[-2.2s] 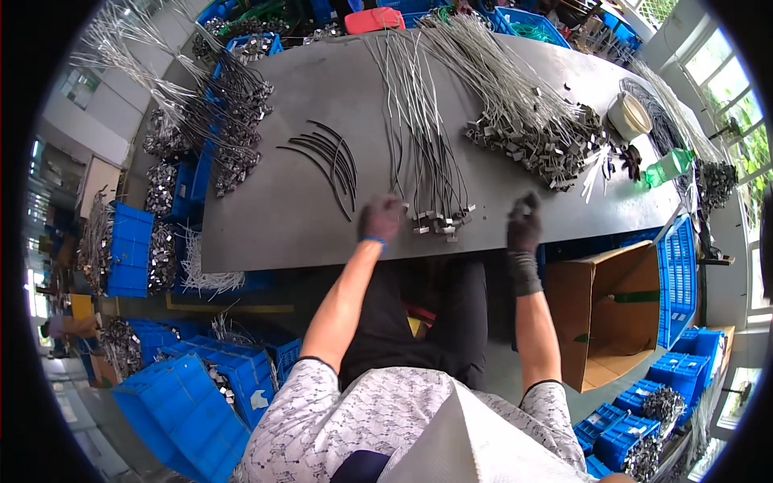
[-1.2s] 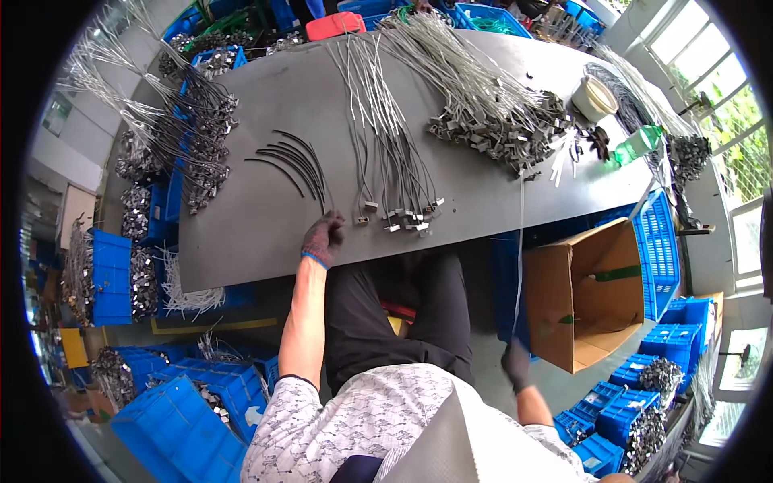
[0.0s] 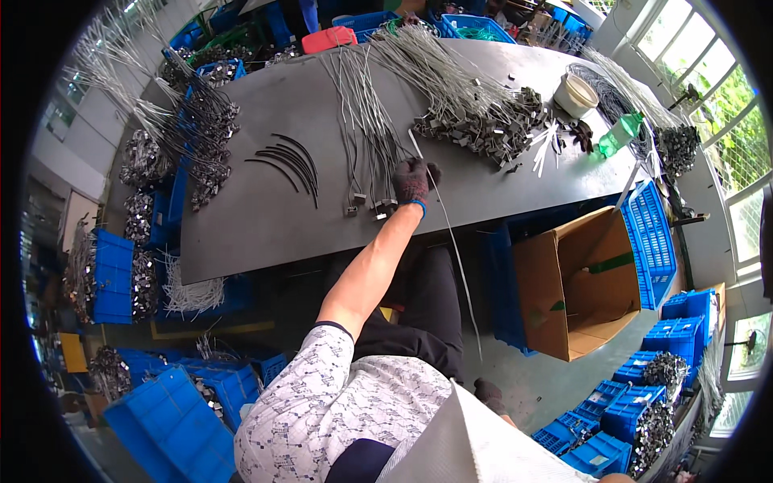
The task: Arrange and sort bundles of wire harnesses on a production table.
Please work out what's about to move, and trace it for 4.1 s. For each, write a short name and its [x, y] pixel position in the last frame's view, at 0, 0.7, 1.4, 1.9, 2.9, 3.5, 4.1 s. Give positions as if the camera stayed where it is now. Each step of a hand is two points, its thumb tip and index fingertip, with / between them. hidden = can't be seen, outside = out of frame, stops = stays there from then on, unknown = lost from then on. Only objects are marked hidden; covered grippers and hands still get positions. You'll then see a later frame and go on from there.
long metal strap with buckle: [454, 242] [446, 173] [394, 137] hidden hidden hidden hidden
thin black sleeve tube: [384, 130] [447, 177] [409, 169] hidden hidden hidden hidden
long metal strap with buckle: hidden hidden hidden [470, 111] [508, 176] [515, 259] [454, 252]
thin black sleeve tube: hidden hidden hidden [306, 166] [325, 181] [435, 178] [355, 118]
left hand: [423, 156]/[426, 160] [468, 231]/[467, 235] [424, 213]/[422, 216] [318, 200]/[309, 203] [329, 212]/[329, 215] [472, 211]/[473, 214] [410, 148]/[413, 154]
right hand: [479, 391]/[479, 386] [474, 296]/[478, 287] [442, 199]/[435, 206] [496, 159]/[510, 150] [504, 250]/[505, 252] [470, 409]/[471, 410] [482, 404]/[482, 403]

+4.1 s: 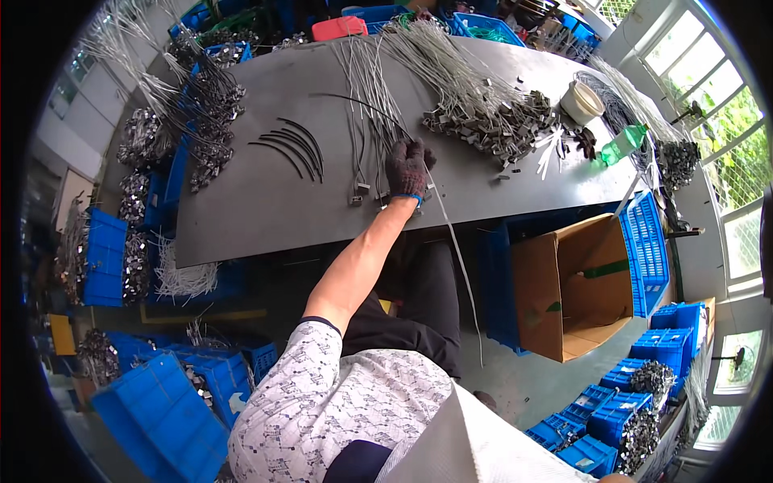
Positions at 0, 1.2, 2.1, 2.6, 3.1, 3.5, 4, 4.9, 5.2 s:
long metal strap with buckle: [457, 248] [401, 130] hidden hidden hidden hidden hidden hidden hidden
thin black sleeve tube: [368, 106] [416, 161] hidden hidden hidden hidden hidden hidden hidden
long metal strap with buckle: hidden hidden [505, 143] [511, 169] [505, 286] [469, 236] [462, 265] [448, 185] [402, 178]
thin black sleeve tube: hidden hidden [298, 148] [313, 160] [423, 155] [437, 142] [426, 140] [448, 185] [370, 134]
left hand: [422, 141]/[424, 147] [426, 208]/[425, 207] [319, 187]/[315, 188] [333, 188]/[331, 190] [445, 193]/[445, 192] [467, 181]/[470, 182] [449, 184]/[449, 184] [466, 238]/[466, 242] [393, 156]/[395, 164]
right hand: [473, 401]/[473, 400] [431, 203]/[434, 195] [503, 223]/[516, 213] [484, 213]/[485, 214] [463, 421]/[461, 415] [473, 385]/[471, 380] [474, 398]/[473, 397] [471, 289]/[472, 281] [474, 319]/[475, 310]

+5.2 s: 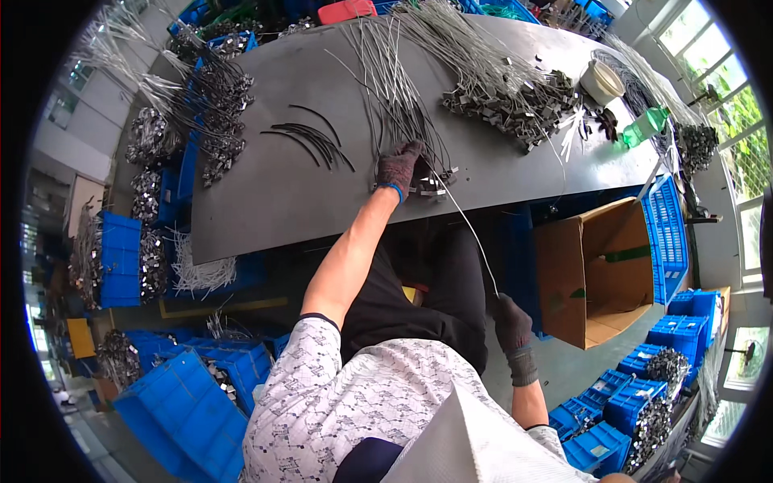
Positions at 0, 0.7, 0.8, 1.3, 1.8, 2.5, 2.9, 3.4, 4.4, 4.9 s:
long metal strap with buckle: [425, 163] [383, 160] [404, 157] [419, 159] [448, 114] hidden hidden hidden hidden hidden
thin black sleeve tube: [389, 118] [336, 112] [378, 126] [384, 127] [457, 148] hidden hidden hidden hidden hidden
long metal strap with buckle: [556, 155] [556, 155] [556, 155] [556, 155] [556, 155] [548, 147] [549, 145] [511, 257] [450, 216] [457, 223]
thin black sleeve tube: hidden hidden hidden hidden hidden [327, 139] [332, 146] [409, 138] [372, 134] [354, 97]
left hand: [415, 140]/[417, 149] [364, 137]/[374, 138] [411, 154]/[416, 163] [422, 154]/[429, 162] [469, 196]/[467, 199] [350, 171]/[343, 175] [353, 177]/[352, 177] [444, 168]/[445, 168] [417, 146]/[418, 148] [404, 126]/[407, 130]
right hand: [500, 307]/[501, 297] [486, 290]/[486, 284] [484, 284]/[483, 280] [486, 271]/[490, 270] [479, 202]/[473, 196] [554, 187]/[566, 187] [553, 235]/[546, 232] [498, 386]/[498, 391] [504, 349]/[506, 350] [513, 358]/[515, 360]

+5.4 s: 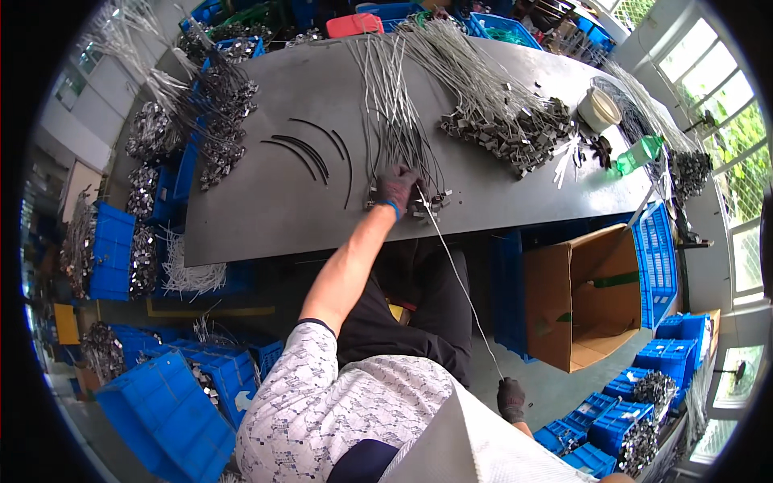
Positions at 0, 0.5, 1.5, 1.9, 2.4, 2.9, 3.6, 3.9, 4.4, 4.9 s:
long metal strap with buckle: [444, 245] [440, 176] hidden hidden hidden hidden hidden hidden hidden hidden
thin black sleeve tube: [393, 139] [433, 165] hidden hidden hidden hidden hidden hidden hidden hidden
long metal strap with buckle: hidden hidden [493, 118] [498, 118] [491, 126] [507, 247] [478, 242] [465, 264] [451, 147] [412, 125]
thin black sleeve tube: [350, 167] [350, 167] [350, 167] [339, 165] [335, 167] [343, 163] [441, 134] [377, 94] [465, 188] [425, 157]
left hand: [416, 171]/[415, 174] [457, 214]/[455, 217] [356, 191]/[347, 195] [350, 202]/[342, 202] [342, 200]/[337, 202] [352, 195]/[352, 198] [468, 179]/[470, 179] [428, 143]/[431, 146] [480, 254]/[480, 252] [421, 196]/[418, 199]
right hand: [502, 381]/[503, 383] [477, 265]/[473, 260] [518, 169]/[535, 168] [520, 174]/[530, 176] [511, 189]/[518, 192] [485, 351]/[486, 352] [485, 393]/[483, 390] [490, 405]/[489, 404] [485, 279]/[492, 268] [483, 184]/[492, 177]

